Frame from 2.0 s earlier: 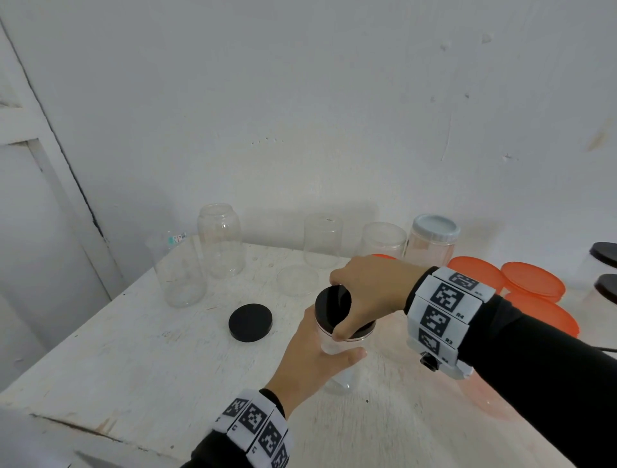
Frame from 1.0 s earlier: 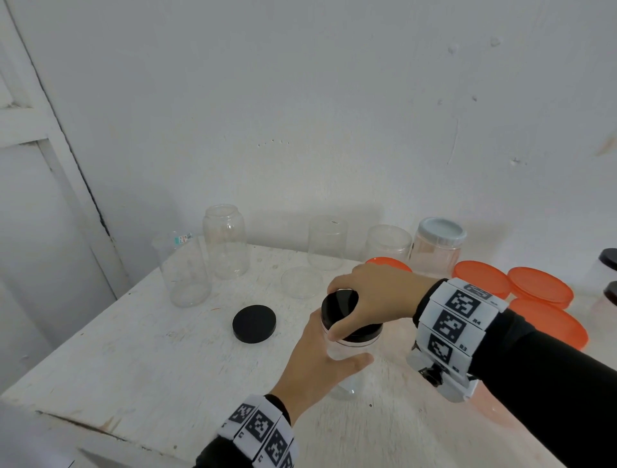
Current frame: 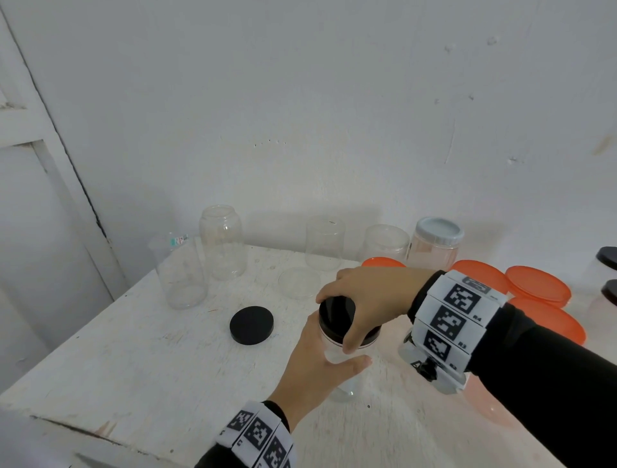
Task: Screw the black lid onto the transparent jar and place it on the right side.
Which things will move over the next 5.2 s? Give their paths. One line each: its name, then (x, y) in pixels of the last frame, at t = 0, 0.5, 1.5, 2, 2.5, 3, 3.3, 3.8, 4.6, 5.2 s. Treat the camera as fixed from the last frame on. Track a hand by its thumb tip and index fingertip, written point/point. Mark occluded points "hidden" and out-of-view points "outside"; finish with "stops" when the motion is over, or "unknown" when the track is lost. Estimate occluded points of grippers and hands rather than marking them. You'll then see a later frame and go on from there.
right hand: (339, 349)/(314, 301) (346, 350)/(312, 297) (323, 344)/(326, 297) (337, 347)/(313, 298) (329, 349)/(318, 298) (318, 342)/(329, 299) (341, 352)/(321, 295) (325, 346)/(339, 304) (336, 352)/(313, 300) (324, 346)/(319, 295)

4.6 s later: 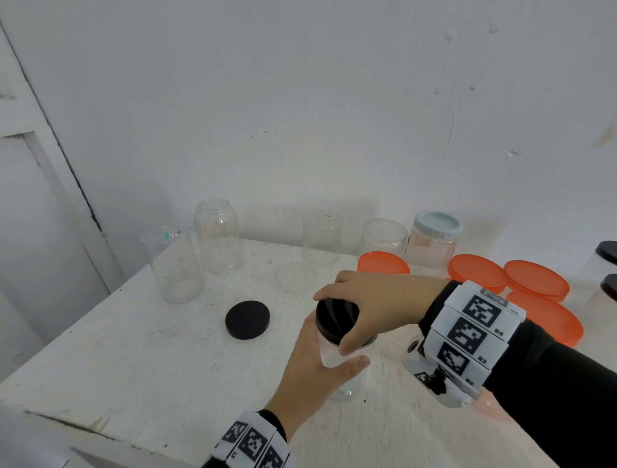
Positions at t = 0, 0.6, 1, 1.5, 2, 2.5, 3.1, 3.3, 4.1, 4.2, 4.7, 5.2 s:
right hand: (331, 348)/(308, 295) (319, 342)/(315, 289) (327, 347)/(313, 295) (330, 347)/(310, 297) (325, 345)/(313, 293) (325, 344)/(312, 292) (325, 346)/(321, 295) (324, 346)/(318, 293) (315, 341)/(322, 296) stops

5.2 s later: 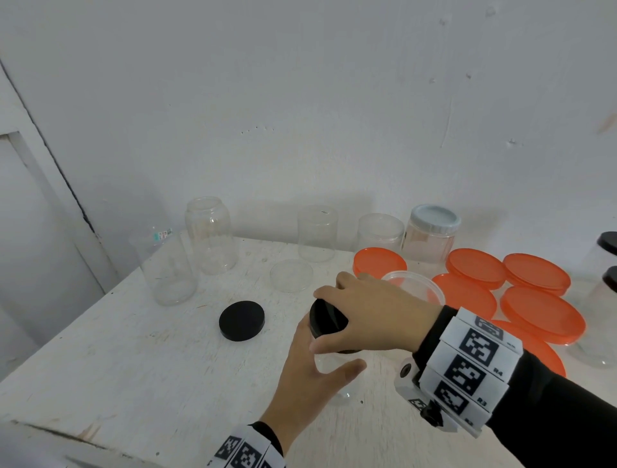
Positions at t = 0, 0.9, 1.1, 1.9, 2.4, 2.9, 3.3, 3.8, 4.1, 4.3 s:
right hand: (308, 345)/(313, 298) (312, 353)/(318, 298) (322, 351)/(316, 297) (325, 351)/(318, 295) (315, 349)/(322, 295) (316, 349)/(319, 290) (308, 340)/(328, 292) (317, 346)/(317, 286) (313, 342)/(322, 282) (312, 342)/(324, 282)

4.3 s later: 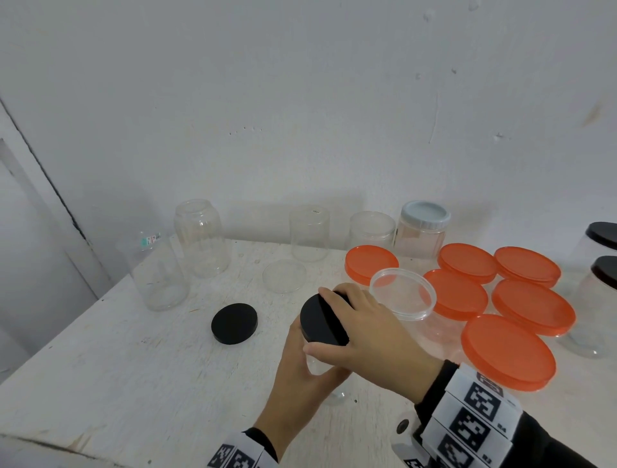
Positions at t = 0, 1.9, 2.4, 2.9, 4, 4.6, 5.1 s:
clear plastic jar: (328, 367) (398, 373) hidden hidden hidden hidden hidden
black screw lid: (328, 320) (409, 337) hidden hidden hidden hidden hidden
clear plastic jar with sticker: (154, 272) (154, 272) (151, 277) (147, 282) (118, 307) (116, 310) (120, 316)
black screw lid: (234, 323) (234, 323) (234, 323) (234, 323) (227, 322) (225, 325) (232, 341)
left hand: (357, 361)/(324, 309) (163, 273)/(134, 263) unknown
right hand: (302, 343)/(313, 283) (393, 381)/(387, 295) unknown

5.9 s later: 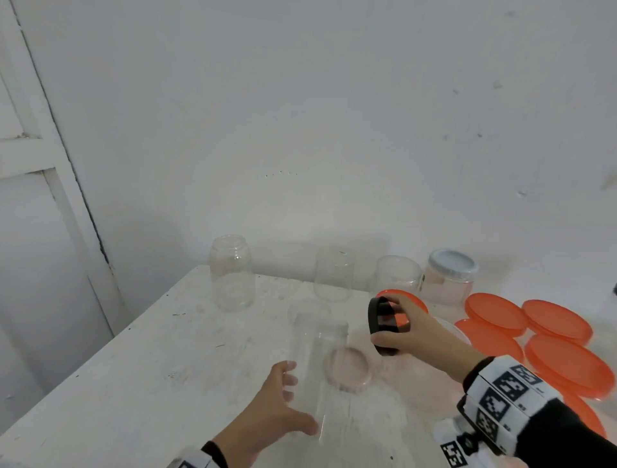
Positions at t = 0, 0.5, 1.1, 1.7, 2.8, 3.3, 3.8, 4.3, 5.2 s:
clear plastic jar with sticker: (316, 376) (335, 378) (333, 396) (331, 397) (336, 401) (337, 403) (338, 403) stops
black screw lid: (386, 325) (381, 326) (331, 349) (331, 352) (335, 355) (335, 360) stops
left hand: (321, 429)/(301, 362) (348, 429)/(316, 353) (359, 397)/(323, 337) (357, 395)/(323, 335) (360, 398)/(324, 333) (363, 398)/(330, 332) (361, 397)/(331, 337) (363, 396)/(330, 333) (366, 402)/(331, 340)
right hand: (371, 337)/(376, 298) (372, 354)/(364, 290) (341, 376)/(304, 319) (341, 377)/(298, 331) (329, 382)/(308, 333) (355, 381)/(302, 349) (343, 387)/(299, 350) (311, 377)/(313, 335) (336, 389)/(304, 334)

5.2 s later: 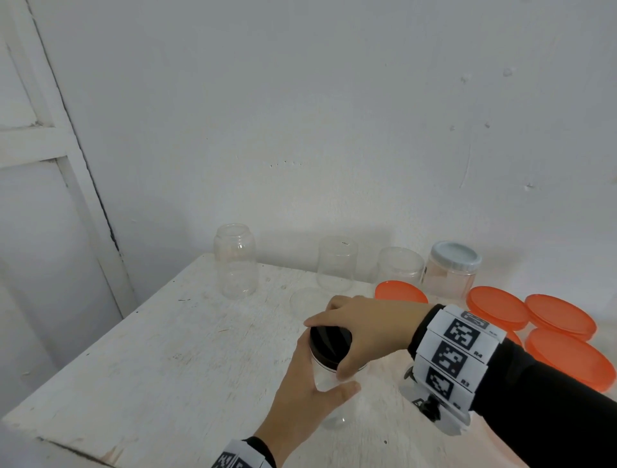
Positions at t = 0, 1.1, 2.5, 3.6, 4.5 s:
left hand: (360, 386)/(328, 326) (363, 388)/(329, 326) (365, 391)/(332, 329) (369, 390)/(337, 326) (371, 394)/(337, 329)
right hand: (330, 373)/(301, 320) (331, 377)/(317, 331) (333, 375)/(324, 331) (317, 371)/(342, 331) (330, 379)/(328, 326)

